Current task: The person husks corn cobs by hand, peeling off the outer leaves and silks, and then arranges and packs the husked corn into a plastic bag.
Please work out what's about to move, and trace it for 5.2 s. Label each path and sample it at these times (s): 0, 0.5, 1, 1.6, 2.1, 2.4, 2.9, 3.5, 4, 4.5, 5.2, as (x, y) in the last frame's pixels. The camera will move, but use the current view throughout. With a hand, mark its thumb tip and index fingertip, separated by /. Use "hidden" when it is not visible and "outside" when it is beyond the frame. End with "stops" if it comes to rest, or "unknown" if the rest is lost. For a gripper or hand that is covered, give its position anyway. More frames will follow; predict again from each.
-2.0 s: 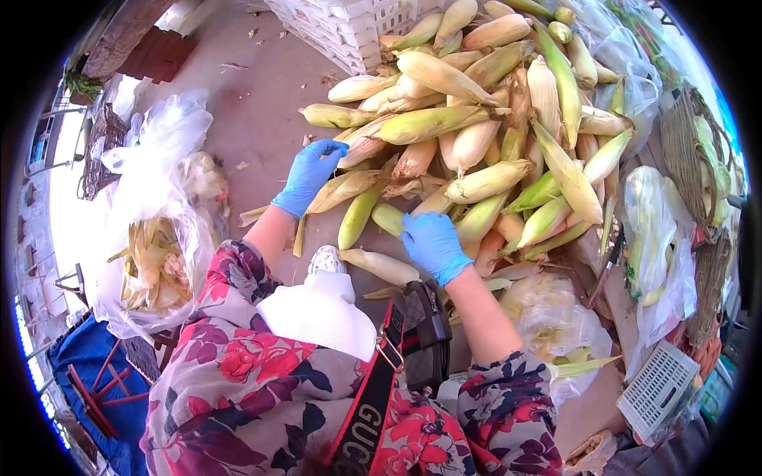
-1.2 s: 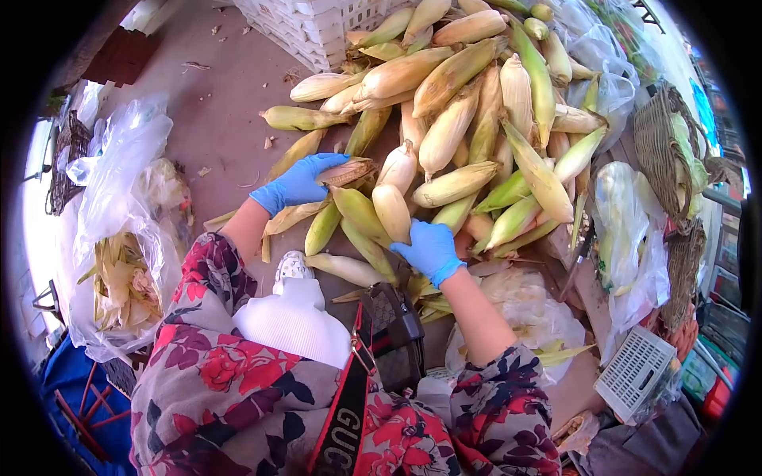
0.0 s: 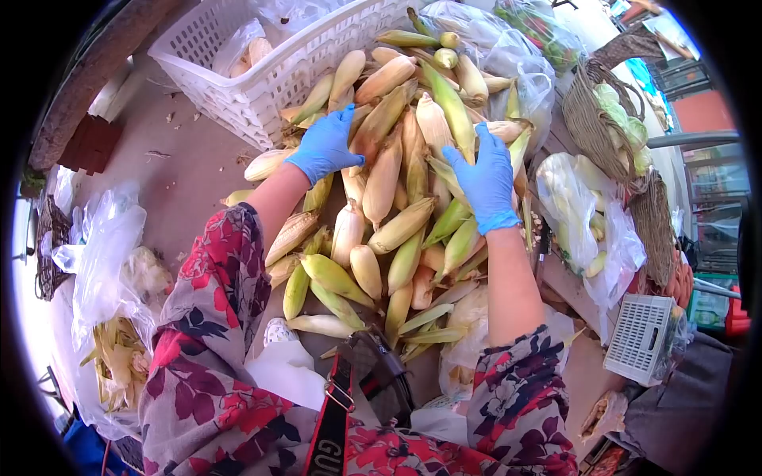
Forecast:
long green corn cob: (450, 109) (386, 137) (364, 183) (538, 158) (582, 222) (583, 219) (603, 215) (553, 200) (547, 195) (569, 194) (536, 254)
cream corn cob: (433, 126) (356, 174) (307, 221) hidden hidden hidden hidden hidden hidden hidden hidden
brownish-yellow corn cob: (381, 121) (313, 183) (268, 200) hidden hidden hidden hidden hidden hidden hidden hidden
left hand: (357, 157)/(353, 105) (315, 197)/(319, 170) (264, 199)/(265, 181) (580, 61)/(589, 71) (625, 190)/(629, 183) (616, 177)/(619, 170) (633, 159)/(628, 136) (579, 135)/(589, 138) (550, 145)/(556, 160) (566, 193)/(547, 176) (553, 247)/(539, 274)
right hand: (447, 151)/(482, 126) (370, 196)/(403, 174) (371, 233)/(353, 231) (525, 246)/(497, 236) (558, 276)/(561, 259) (565, 277)/(573, 261) (596, 251)/(553, 244) (547, 259)/(515, 257) (556, 232)/(520, 232) (534, 239)/(527, 240) (460, 310)/(453, 307)

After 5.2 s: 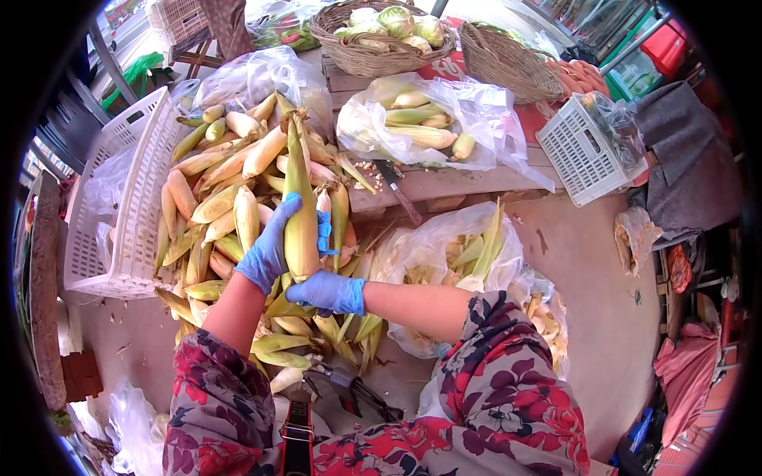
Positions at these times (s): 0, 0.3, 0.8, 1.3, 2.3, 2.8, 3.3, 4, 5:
long green corn cob: (299, 208) (331, 262) (242, 210) (399, 163) (406, 116) stops
corn cob with dry tan husk: hidden hidden hidden hidden (188, 252) (167, 272) (152, 231) (188, 226) (118, 261)
left hand: (295, 192)/(324, 216) (342, 254)/(348, 273) (227, 193)/(251, 193) (313, 197)/(349, 191) (207, 270)/(192, 267) (173, 274)/(191, 282) (200, 257)/(199, 233) (223, 230)/(234, 213) (158, 211)/(189, 201)
right hand: (285, 296)/(295, 297) (332, 305)/(341, 299) (369, 294)/(375, 270) (405, 176)/(395, 180) (387, 157)/(380, 152) (239, 256)/(234, 254) (203, 195)/(202, 192) (261, 192)/(250, 196) (231, 253)/(246, 268)

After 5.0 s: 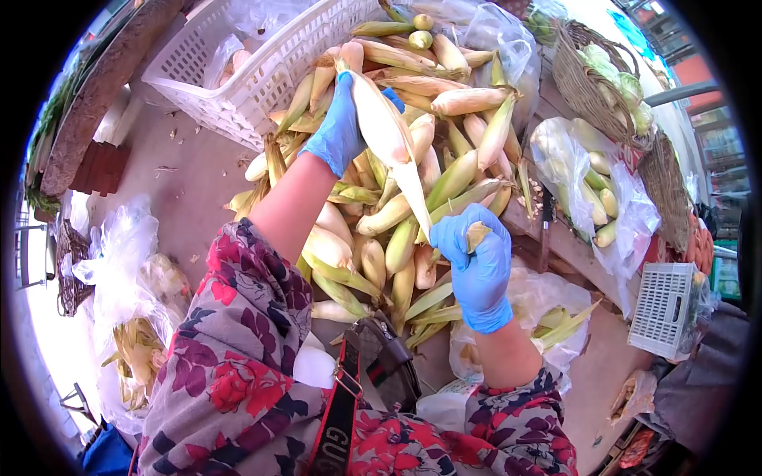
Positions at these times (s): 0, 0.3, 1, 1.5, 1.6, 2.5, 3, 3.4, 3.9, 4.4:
corn cob with dry tan husk: (381, 123) (356, 145) (369, 158) stops
yellow-green corn cob with pinkish kernels: hidden hidden (426, 293) (432, 187) (438, 169) (443, 175) (416, 198) (346, 140) (411, 156) (434, 153)
left hand: (343, 71)/(385, 90) (341, 93)/(343, 108) (447, 207)/(451, 168) (403, 141)/(424, 186) (362, 101)/(424, 147) (456, 184)/(457, 159) (404, 122)/(424, 138) (304, 75)/(333, 79) (392, 88)/(422, 91) (383, 104)/(392, 109)
right hand: (470, 220)/(468, 244) (410, 239)/(421, 227) (408, 265)/(416, 260) (463, 222)/(478, 173) (466, 213)/(484, 175) (455, 180)/(469, 180) (440, 193)/(449, 193) (384, 257)/(399, 232) (396, 202)/(427, 171) (435, 196)/(428, 174)

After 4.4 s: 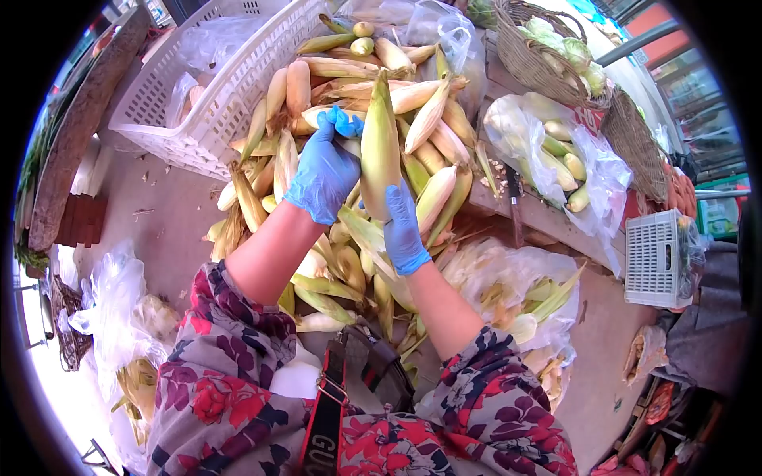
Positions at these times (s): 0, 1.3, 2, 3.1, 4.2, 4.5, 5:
yellow-green corn cob with pinkish kernels: (380, 149) (432, 127) (392, 158) (313, 140) (364, 215) (359, 217) (359, 230)
left hand: (324, 113)/(331, 116) (425, 187)/(409, 145) (395, 138)/(413, 140) (300, 93)/(323, 92) (364, 186)/(365, 176) (370, 187)/(367, 179) (368, 209)/(365, 211)
right hand: (386, 188)/(379, 170) (430, 140)/(423, 129) (470, 149)/(445, 133) (361, 186)/(335, 205) (380, 195)/(381, 180) (375, 194)/(377, 185) (377, 199)/(379, 204)

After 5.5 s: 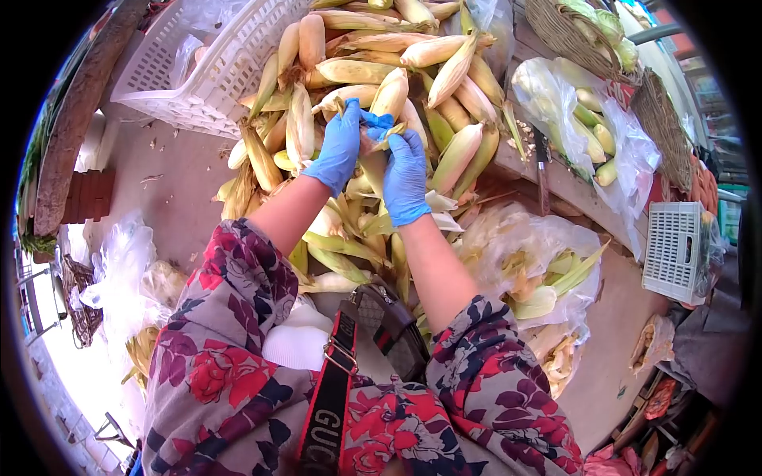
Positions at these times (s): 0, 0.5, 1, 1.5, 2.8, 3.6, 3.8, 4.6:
yellow-green corn cob with pinkish kernels: (371, 149) (316, 111) (399, 117) (474, 128) (345, 155) hidden hidden hidden
corn husk with stem end: hidden hidden hidden hidden (431, 192) (551, 193) (592, 242) (557, 269)
left hand: (357, 100)/(374, 115) (275, 56)/(292, 67) (349, 70)/(353, 88) (411, 116)/(413, 105) (363, 124)/(370, 156) (191, 57)/(193, 61) (189, 47)/(188, 47) (421, 246)/(456, 228)
right hand: (395, 133)/(389, 135) (362, 196)/(383, 180) (418, 104)/(416, 109) (487, 96)/(468, 127) (437, 170)/(452, 164) (558, 157)/(559, 150) (619, 210)/(616, 202) (491, 281)/(492, 262)

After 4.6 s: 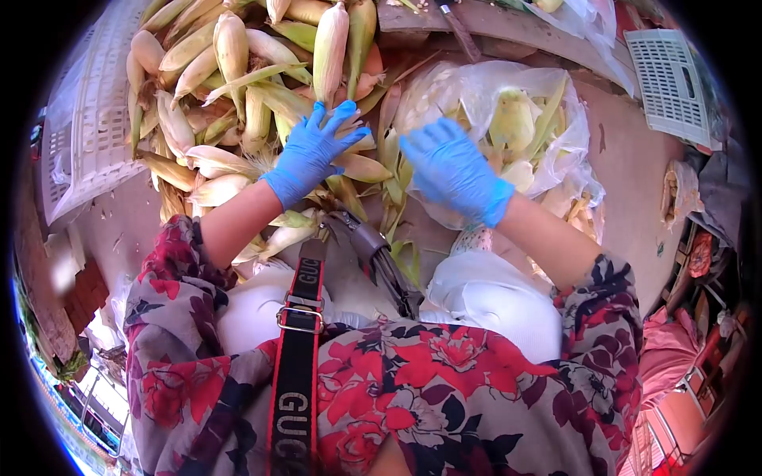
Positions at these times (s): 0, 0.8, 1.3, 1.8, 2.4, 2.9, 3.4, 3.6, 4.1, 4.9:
bunch of loose husk leaves: hidden hidden (414, 119) (422, 186) (425, 151) (607, 137) (643, 135) (523, 108) (553, 118) (561, 136)
pale husk leaf: hidden (356, 131) (292, 56) (324, 85) (305, 149) (542, 179) (528, 108) (547, 118) (536, 142) (536, 142)
clear plastic bag of husks: (500, 131) (500, 131) (500, 131) (500, 131) (500, 131) (500, 131) (523, 121) (552, 122) (568, 131) (544, 126)
left hand: (335, 161)/(360, 123) (314, 114)/(324, 100) (265, 85)/(262, 82) (287, 106)/(284, 101) (324, 98)/(326, 96) (554, 172)/(583, 150) (541, 142)/(535, 117) (549, 112)/(542, 121) (573, 143)/(570, 122) (538, 126)/(535, 120)
right hand: (426, 167)/(414, 144) (384, 151)/(369, 118) (421, 107)/(395, 75) (439, 190)/(439, 173) (440, 167)/(441, 161) (590, 142)/(581, 132) (629, 128)/(625, 125) (510, 136)/(509, 132) (545, 155)/(552, 137) (536, 297)/(546, 293)

